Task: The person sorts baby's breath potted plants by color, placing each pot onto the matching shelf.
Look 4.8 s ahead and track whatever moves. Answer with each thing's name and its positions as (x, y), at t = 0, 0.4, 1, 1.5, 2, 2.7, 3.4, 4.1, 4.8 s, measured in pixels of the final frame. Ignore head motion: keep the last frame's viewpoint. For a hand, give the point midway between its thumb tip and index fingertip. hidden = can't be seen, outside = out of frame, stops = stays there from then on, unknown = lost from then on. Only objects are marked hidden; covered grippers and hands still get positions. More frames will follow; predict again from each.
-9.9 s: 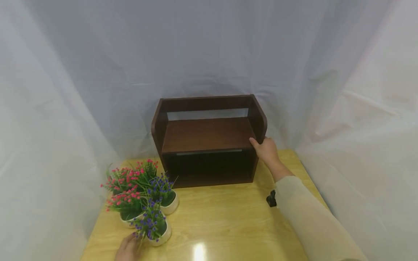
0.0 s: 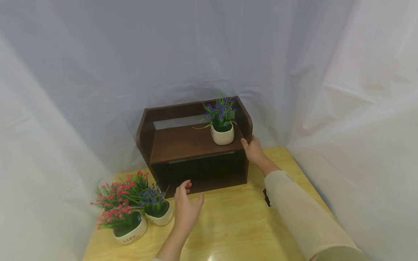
left hand: (192, 186) (185, 204) (166, 220) (155, 222) (154, 218) (156, 213) (156, 209) (155, 208) (157, 214)

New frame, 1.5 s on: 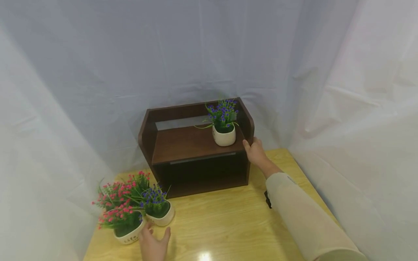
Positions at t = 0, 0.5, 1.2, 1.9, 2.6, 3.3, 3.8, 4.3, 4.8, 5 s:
purple baby's breath plant in white pot: (157, 206) (157, 206) (157, 206) (157, 206) (157, 206) (159, 212) (164, 212) (164, 209) (167, 204) (169, 201)
left hand: (156, 222) (155, 219) (156, 213) (157, 209) (156, 208) (158, 214) (161, 216) (160, 213) (164, 207) (165, 205)

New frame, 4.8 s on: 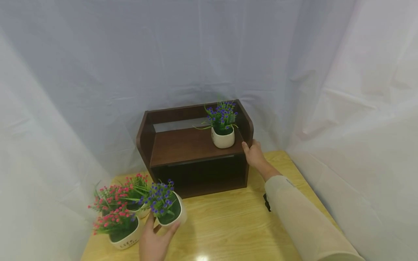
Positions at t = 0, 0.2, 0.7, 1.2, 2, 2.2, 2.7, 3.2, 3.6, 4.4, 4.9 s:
purple baby's breath plant in white pot: (166, 207) (167, 204) (170, 194) (174, 175) (178, 150) (177, 147) (177, 143) (177, 140) (177, 137) (177, 133) (177, 132)
left hand: (162, 210) (164, 208) (166, 197) (169, 180) (174, 157) (173, 154) (172, 150) (171, 147) (172, 144) (172, 139) (171, 140)

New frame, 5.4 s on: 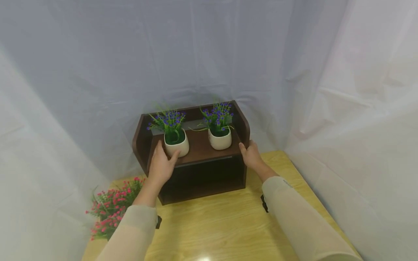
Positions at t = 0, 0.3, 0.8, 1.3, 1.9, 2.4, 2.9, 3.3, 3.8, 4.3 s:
pink baby's breath plant in white pot: (105, 229) (105, 229) (105, 229) (105, 229) (105, 229) (105, 229) (114, 238) (116, 235) (117, 232) (121, 235)
left hand: (165, 144) (164, 149) (165, 174) (162, 207) (141, 233) (119, 242) (120, 236) (120, 235) (120, 234) (125, 237)

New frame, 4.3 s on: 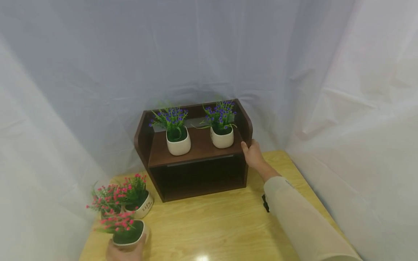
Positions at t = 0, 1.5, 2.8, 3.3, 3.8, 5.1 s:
pink baby's breath plant in white pot: (127, 231) (189, 211) (220, 186) (220, 183) (223, 178) (224, 174)
left hand: (126, 233) (184, 214) (211, 188) (211, 185) (212, 181) (214, 176)

